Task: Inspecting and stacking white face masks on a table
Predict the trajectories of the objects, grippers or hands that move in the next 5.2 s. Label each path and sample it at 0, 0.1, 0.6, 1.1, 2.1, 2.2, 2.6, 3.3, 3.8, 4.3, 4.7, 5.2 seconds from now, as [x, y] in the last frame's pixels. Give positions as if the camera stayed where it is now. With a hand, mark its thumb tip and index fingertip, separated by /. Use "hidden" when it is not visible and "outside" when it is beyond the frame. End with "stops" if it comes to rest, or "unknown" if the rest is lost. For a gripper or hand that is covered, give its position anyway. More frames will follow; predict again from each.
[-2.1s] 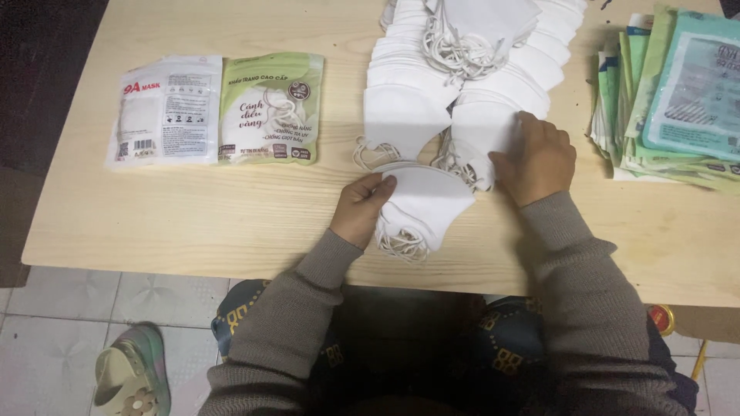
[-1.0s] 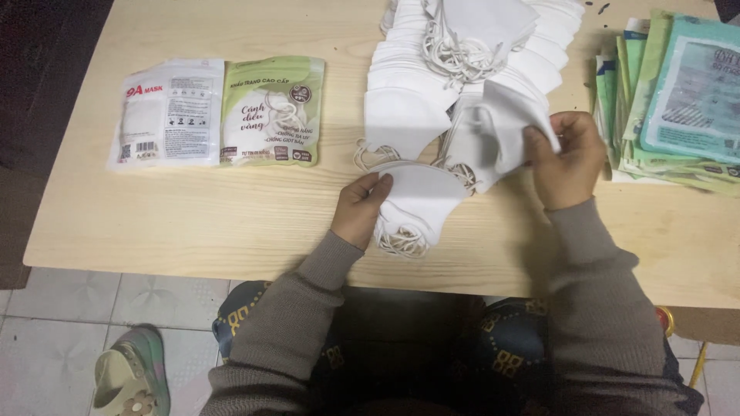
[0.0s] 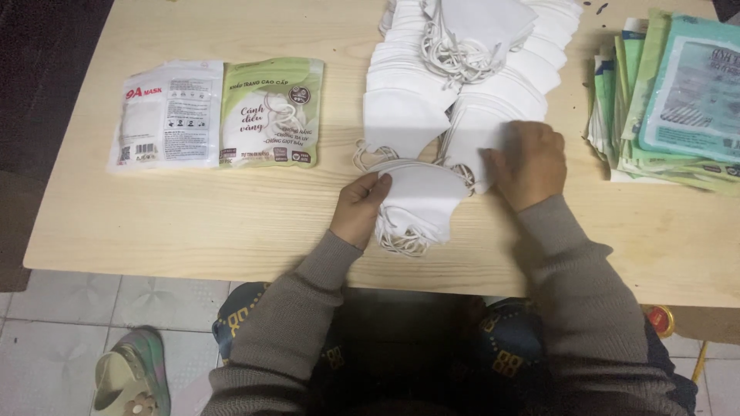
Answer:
stack of white face masks: [416, 206] [416, 205] [411, 202] [407, 199] [419, 211] [419, 212] [397, 208] [413, 211] [418, 219] [420, 222] [419, 222] [405, 211]
white face mask: [476, 141] [476, 141] [480, 147] [497, 155] [425, 205] [425, 205] [436, 201] [428, 210] [421, 221] [428, 227] [424, 227] [442, 222]
left hand: [388, 174]/[396, 171] [384, 175]/[391, 173] [384, 175]/[386, 168] [378, 179]/[386, 163] [389, 176]/[398, 171] [385, 174]/[397, 169] [366, 173]/[378, 168] [370, 169]/[385, 164] [386, 179]/[400, 173] [398, 180]/[412, 174] [403, 179]/[414, 178] [390, 174]/[401, 169]
right hand: [492, 150]/[512, 126] [492, 158]/[520, 124] [510, 143]/[523, 136] [541, 140]/[552, 130] [448, 184]/[449, 170] [446, 186]/[448, 172] [459, 185]/[462, 171] [447, 195]/[445, 183] [418, 208]/[426, 176] [420, 205]/[427, 188] [423, 197]/[428, 182] [439, 192]/[439, 179]

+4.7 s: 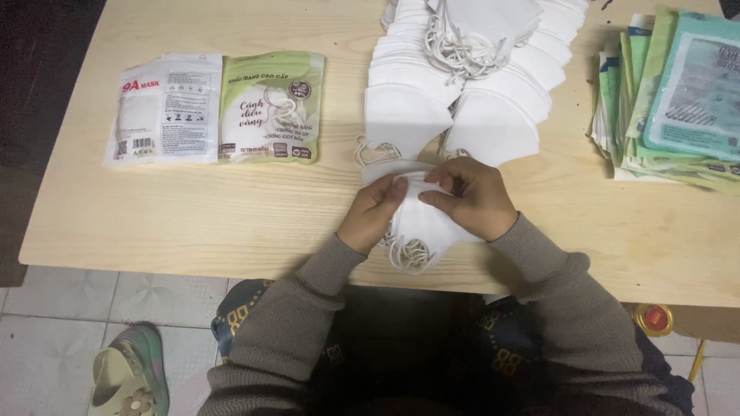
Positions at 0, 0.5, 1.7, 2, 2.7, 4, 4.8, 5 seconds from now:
stack of white face masks: [421, 220] [407, 208] [412, 199] [411, 198] [412, 198] [412, 200] [402, 217] [395, 218]
white face mask: [428, 224] [446, 219] hidden hidden hidden hidden hidden hidden
white face mask: hidden [493, 127] [484, 134] [485, 134] [484, 134] [495, 132] [422, 183] [424, 191]
left hand: [406, 175]/[416, 175] [392, 170]/[403, 166] [386, 172]/[387, 158] [386, 171]/[387, 158] [387, 173]/[387, 160] [388, 177]/[391, 165] [371, 165]/[384, 161] [374, 162]/[386, 158]
right hand: [425, 194]/[431, 179] [442, 189]/[442, 176] [514, 138]/[526, 124] [518, 139]/[532, 118] [530, 131]/[533, 124] [546, 125]/[558, 123] [467, 166]/[471, 157] [463, 172]/[467, 161]

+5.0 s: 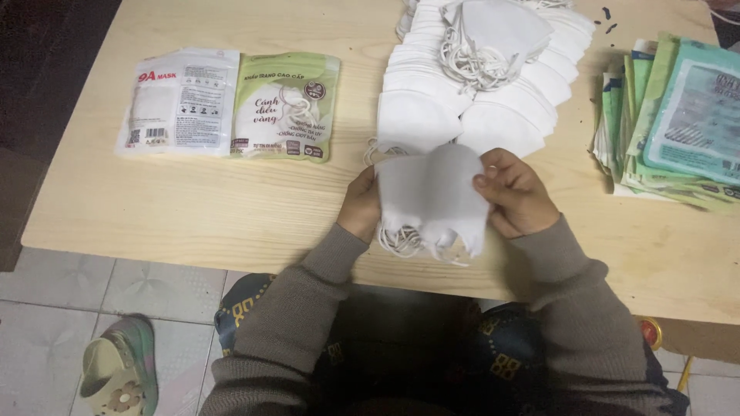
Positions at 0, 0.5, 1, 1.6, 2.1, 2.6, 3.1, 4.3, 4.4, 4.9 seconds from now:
stack of white face masks: [405, 220] [414, 214] [407, 214] [421, 208] [423, 204] [416, 212] [422, 206] [424, 209] [425, 210] [419, 212]
white face mask: hidden hidden hidden [486, 142] [491, 144] [460, 178] [492, 181] hidden hidden hidden
white face mask: hidden hidden hidden hidden hidden hidden hidden [479, 146] [478, 146] [483, 164]
left hand: [388, 164]/[398, 162] [391, 153]/[397, 154] [388, 175]/[399, 166] [393, 174]/[397, 169] [391, 172]/[401, 161] [391, 171]/[401, 160] [383, 166]/[394, 149] [399, 177]/[403, 162] stops
right hand: [474, 179]/[478, 168] [460, 179]/[465, 172] [476, 161]/[483, 152] [512, 149]/[535, 125] [533, 141]/[539, 139] [505, 152]/[509, 148] [503, 155]/[505, 149] [496, 157]/[521, 141] [500, 154]/[516, 150] [514, 149]/[517, 151]

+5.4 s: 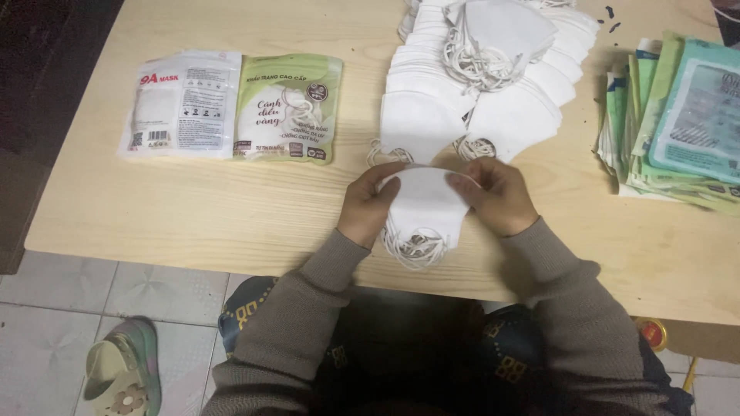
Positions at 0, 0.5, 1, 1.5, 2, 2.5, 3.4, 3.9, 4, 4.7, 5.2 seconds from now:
white face mask: [419, 125] [418, 127] [468, 140] [426, 203] hidden hidden hidden hidden hidden hidden hidden
white face mask: hidden hidden [405, 124] [405, 124] [405, 124] [410, 128] [438, 206] [471, 176] [463, 185] [404, 169] [378, 153]
left hand: [397, 176]/[403, 162] [394, 180]/[402, 167] [389, 177]/[398, 167] [398, 171]/[402, 164] [394, 179]/[400, 163] [395, 182]/[402, 172] [394, 162]/[409, 169] [389, 171]/[397, 166] [389, 170]/[398, 165] [350, 156]/[365, 141] [324, 147]/[335, 139]
right hand: [454, 178]/[458, 179] [452, 131]/[467, 123] [518, 131]/[522, 126] [458, 189]/[463, 185] [435, 135]/[453, 111] [441, 129]/[454, 122] [463, 191]/[465, 183] [508, 164]/[504, 160] [497, 168]/[491, 166] [454, 161]/[451, 161] [413, 220]/[424, 178]

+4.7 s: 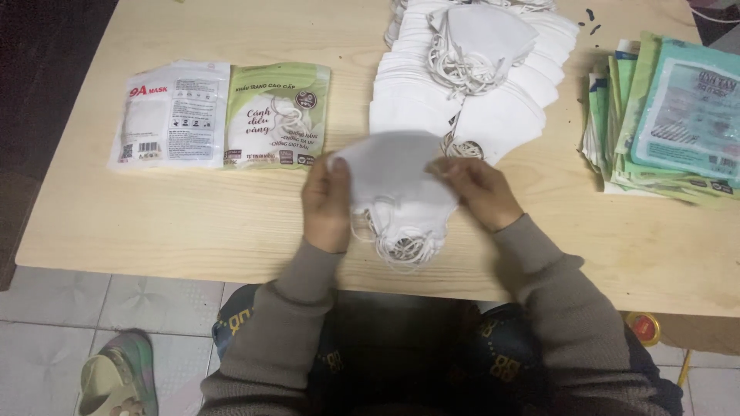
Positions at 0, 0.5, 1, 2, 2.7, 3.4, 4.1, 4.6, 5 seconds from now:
stack of white face masks: [414, 225] [405, 224] [481, 148] [498, 137] stops
white face mask: [387, 171] [363, 157] [413, 189] [418, 201] [423, 210] [427, 206] [409, 209] [418, 210] [425, 208]
white face mask: hidden hidden hidden [487, 176] [426, 213] hidden hidden hidden hidden
white face mask: hidden hidden hidden hidden [491, 151] [473, 159] [437, 213] [421, 211] hidden
left hand: [339, 160]/[353, 145] [313, 152]/[324, 145] [370, 164]/[379, 156] [394, 186]/[404, 171] [406, 184]/[414, 175] [400, 183]/[408, 168] [395, 177]/[403, 162] [401, 184]/[405, 169] [400, 181]/[405, 165]
right hand: [441, 163]/[439, 163] [403, 222]/[414, 181] [488, 158]/[516, 116] [511, 155]/[517, 150] [430, 190]/[434, 183] [489, 160]/[503, 141] [447, 187]/[448, 177] [436, 184]/[438, 175] [481, 166]/[499, 136]

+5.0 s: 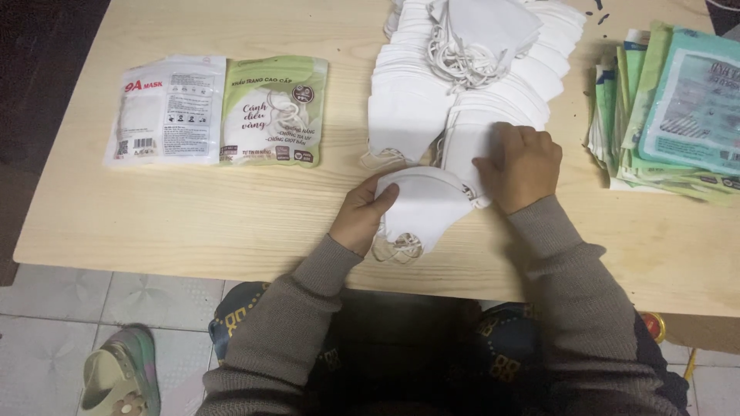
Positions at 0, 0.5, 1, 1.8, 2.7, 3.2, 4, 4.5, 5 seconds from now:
white face mask: [419, 210] [416, 207] [412, 212] [421, 211] [407, 204] [412, 212] [417, 209] [402, 210] [412, 211]
white face mask: [471, 153] [485, 140] [424, 215] hidden hidden hidden hidden hidden hidden
white face mask: hidden hidden [481, 152] [481, 152] [479, 192] [420, 215] hidden hidden hidden
white face mask: hidden hidden hidden hidden hidden [490, 148] [476, 154] [438, 201] [421, 211]
left hand: [397, 179]/[403, 163] [393, 180]/[397, 164] [392, 174]/[402, 166] [404, 184]/[408, 171] [387, 180]/[388, 169] [399, 179]/[402, 170] [399, 186]/[400, 171] [388, 179]/[389, 167] [401, 184]/[398, 166]
right hand: [482, 163]/[500, 131] [514, 133]/[525, 130] [422, 196]/[425, 185] [483, 168]/[501, 134] [489, 170]/[491, 159] [425, 191]/[428, 186] [495, 155]/[506, 140] [449, 181]/[448, 173] [426, 193]/[429, 184]

